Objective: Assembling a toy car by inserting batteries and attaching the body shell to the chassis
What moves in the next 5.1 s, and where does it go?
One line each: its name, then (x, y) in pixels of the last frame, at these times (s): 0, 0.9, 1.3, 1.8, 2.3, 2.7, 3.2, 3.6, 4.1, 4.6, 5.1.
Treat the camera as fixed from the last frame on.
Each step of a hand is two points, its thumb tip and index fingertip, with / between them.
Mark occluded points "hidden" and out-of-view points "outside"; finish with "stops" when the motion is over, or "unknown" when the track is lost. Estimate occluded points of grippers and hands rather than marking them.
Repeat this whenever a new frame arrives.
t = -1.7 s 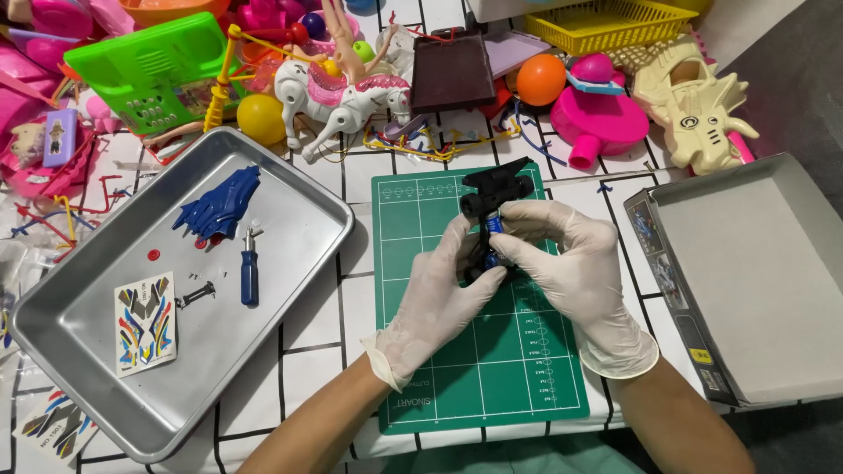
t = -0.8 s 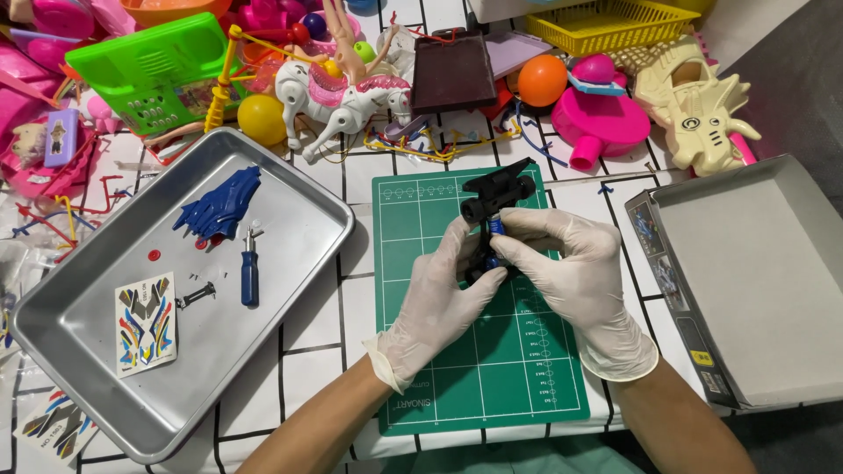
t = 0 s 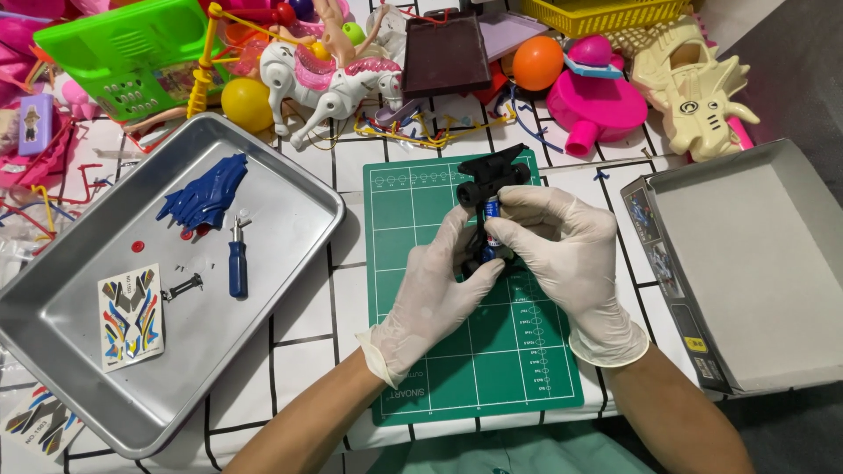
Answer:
black toy car chassis: (487, 215) (477, 215) (475, 211) (470, 209) (467, 207) (468, 210) (478, 212) (486, 215) (487, 214) (485, 210) (480, 206)
blue and white AA battery: (493, 221) (483, 220) (478, 213) (472, 209) (471, 211) (472, 213) (478, 216) (478, 216) (489, 219) (484, 216) (480, 211)
left hand: (498, 262)/(482, 197) (497, 252)/(477, 200) (491, 257)/(472, 195) (486, 251)/(468, 191) (479, 250)/(461, 191) (477, 255)/(461, 197) (488, 252)/(474, 195) (488, 248)/(475, 198) (507, 245)/(479, 190) (502, 252)/(477, 187) (493, 254)/(467, 187)
right hand: (484, 223)/(501, 195) (485, 240)/(481, 205) (484, 231)/(486, 202) (478, 222)/(478, 211) (475, 224)/(476, 212) (474, 229)/(479, 214) (482, 224)/(482, 215) (506, 207)/(501, 202) (499, 240)/(488, 204) (487, 235)/(482, 197) (482, 226)/(479, 206)

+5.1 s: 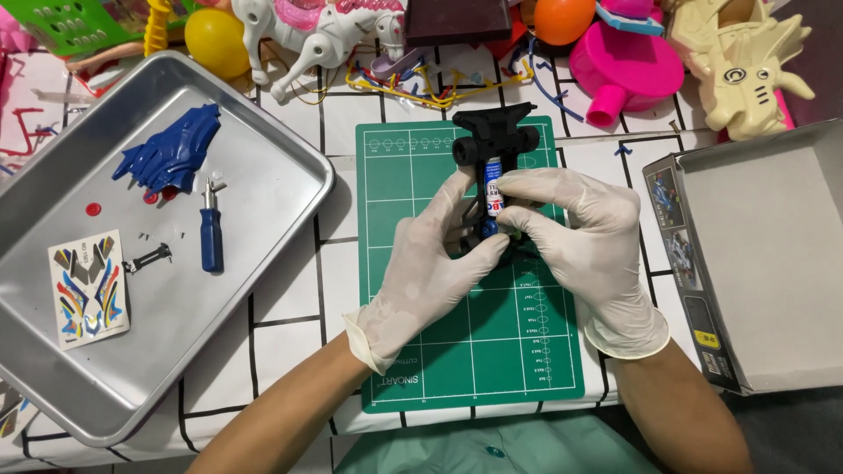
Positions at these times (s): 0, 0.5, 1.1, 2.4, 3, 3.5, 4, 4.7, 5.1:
black toy car chassis: (493, 182) (488, 184) (484, 197) (460, 180) (483, 203) (487, 206) (485, 208) (480, 198) (487, 200)
blue and white AA battery: (494, 188) (493, 192) (476, 200) (446, 181) (471, 200) (475, 202) (473, 201) (472, 203) (481, 212)
blue and white AA battery: hidden hidden hidden (534, 200) (529, 203) (519, 203) (535, 202) (494, 206) (503, 212)
left hand: (504, 238)/(479, 158) (493, 239)/(479, 161) (483, 199)/(481, 190) (452, 184)/(443, 204) (477, 204)/(473, 216) (481, 203)/(467, 227) (479, 202)/(465, 224) (480, 206)/(477, 180) (488, 220)/(475, 182)
right hand: (494, 205)/(494, 183) (493, 211)/(504, 198) (481, 222)/(479, 213) (536, 201)/(541, 158) (531, 200)/(542, 158) (524, 198)/(526, 188) (534, 197)/(540, 173) (497, 234)/(493, 195) (511, 225)/(509, 211)

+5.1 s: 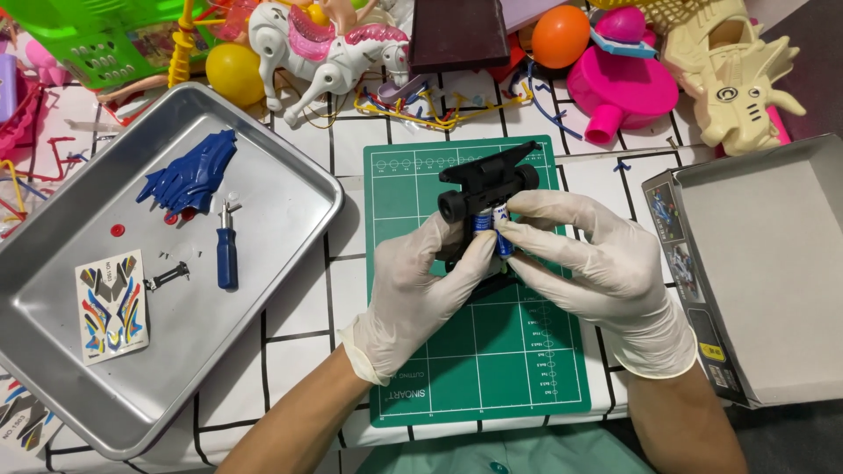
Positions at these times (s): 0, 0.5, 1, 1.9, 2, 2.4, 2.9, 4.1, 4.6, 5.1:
black toy car chassis: (487, 217) (484, 218) (469, 218) (459, 217) (460, 217) (463, 221) (481, 219) (492, 225) stops
blue and white AA battery: (482, 229) (479, 226) (461, 212) (452, 208) (452, 208) (456, 209) (477, 219) (488, 230) stops
blue and white AA battery: (503, 229) (499, 223) (482, 210) (470, 206) (470, 206) (472, 207) (493, 218) (504, 226) stops
left hand: (489, 237)/(476, 201) (484, 230)/(474, 201) (470, 218)/(469, 199) (458, 210)/(456, 228) (456, 210)/(454, 228) (464, 211)/(460, 224) (487, 213)/(487, 214) (495, 238)/(485, 208) stops
right hand: (511, 241)/(508, 228) (505, 238)/(508, 220) (490, 236)/(499, 229) (486, 220)/(485, 234) (486, 218)/(482, 233) (489, 231)/(470, 226) (483, 239)/(489, 205) (503, 231)/(511, 207) (510, 229)/(517, 215) (505, 226)/(515, 215)

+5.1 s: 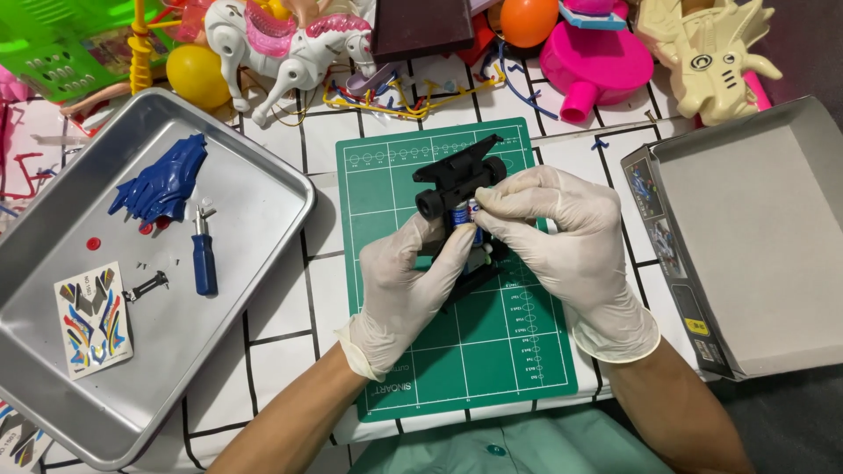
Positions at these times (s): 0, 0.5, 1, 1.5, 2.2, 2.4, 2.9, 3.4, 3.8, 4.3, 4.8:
black toy car chassis: (466, 215) (465, 216) (464, 216) (469, 220) (459, 212) (459, 217) (460, 214) (449, 210) (450, 209) (462, 214) (462, 211)
blue and white AA battery: (462, 221) (461, 222) (458, 221) (456, 215) (448, 210) (447, 213) (448, 210) (438, 206) (438, 204) (450, 210) (457, 216)
blue and white AA battery: (476, 219) (474, 220) (474, 219) (485, 218) (498, 201) (501, 199) (507, 194) (497, 202) (493, 203) (488, 205) (473, 217)
left hand: (470, 229)/(450, 203) (469, 231)/(450, 200) (468, 228)/(461, 211) (463, 225)/(462, 230) (453, 216)/(448, 235) (452, 212)/(440, 242) (456, 217)/(446, 239) (446, 214)/(444, 222) (445, 210)/(429, 242) (460, 220)/(459, 219) (467, 224)/(459, 200)
right hand: (474, 214)/(482, 203) (472, 217)/(477, 204) (473, 215)/(478, 205) (478, 211)/(490, 201) (494, 222)/(491, 163) (512, 205)/(483, 188) (515, 218)/(463, 186) (501, 230)/(453, 176) (509, 217)/(465, 171) (490, 214)/(492, 164) (474, 220)/(478, 186)

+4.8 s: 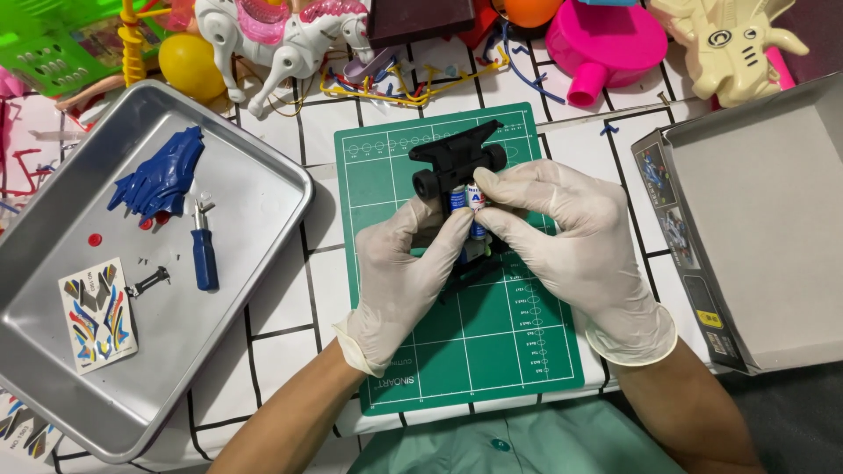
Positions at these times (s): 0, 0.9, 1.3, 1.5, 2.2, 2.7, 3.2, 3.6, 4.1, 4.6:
black toy car chassis: (464, 201) (472, 210) (476, 215) (482, 218) (484, 217) (482, 213) stops
left hand: (469, 215)/(461, 190) (473, 222)/(462, 196) (474, 215)/(474, 225) (474, 209)/(451, 242) (476, 210)/(444, 242) (474, 207)/(462, 232) (473, 206)/(464, 230) (471, 209)/(460, 234) (470, 205)/(474, 207) (470, 205)/(475, 201)
right hand: (477, 211)/(481, 175) (478, 209)/(484, 198) (477, 205)/(481, 185) (481, 205)/(483, 178) (483, 205)/(483, 179) (485, 198)/(484, 173) (481, 199)/(484, 178) (481, 199)/(480, 177) stops

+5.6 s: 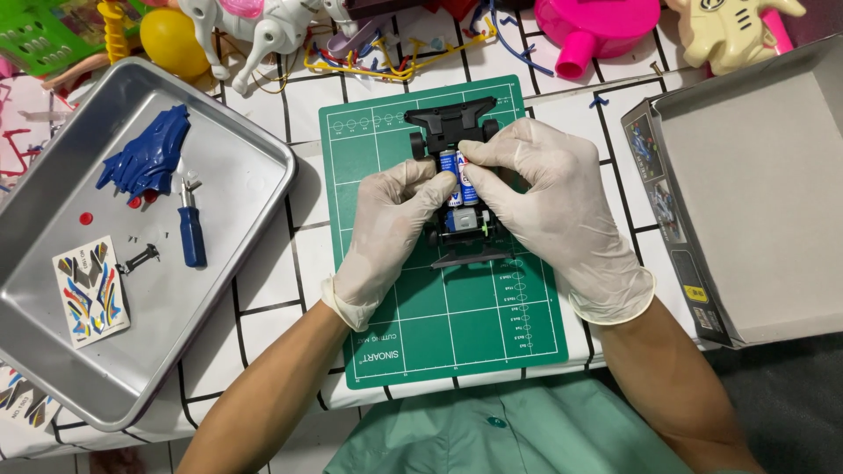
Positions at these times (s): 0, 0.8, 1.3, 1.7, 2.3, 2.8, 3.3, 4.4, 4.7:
black toy car chassis: (461, 182) (444, 162) (453, 166) (426, 168) (427, 120) (458, 97) (468, 120) (451, 157) (458, 159)
blue and white AA battery: (450, 178) (437, 155) (458, 164) (524, 90) hidden hidden hidden (267, 154) (267, 154)
blue and white AA battery: (466, 178) (537, 134) (544, 145) (550, 155) (318, 235) hidden hidden (261, 203) (261, 203)
small black plastic clip: (138, 258) (138, 258) (138, 258) (138, 258) (138, 258) (138, 258) (160, 248) (450, 150) (450, 149)
left hand: (454, 176)/(460, 182) (434, 158)/(441, 167) (444, 175)/(459, 151) (412, 168)/(420, 145) (413, 135)/(429, 143) (446, 117)/(443, 104) (463, 122)/(457, 98) (471, 206)/(451, 135) (482, 207)/(461, 140)
right hand: (463, 164)/(460, 143) (539, 105)/(524, 81) (454, 183)/(461, 169) (525, 117)/(504, 69) (289, 236)/(251, 262) (206, 237)/(207, 249) (186, 245)/(159, 245) (469, 146)/(458, 131) (466, 153)/(464, 141)

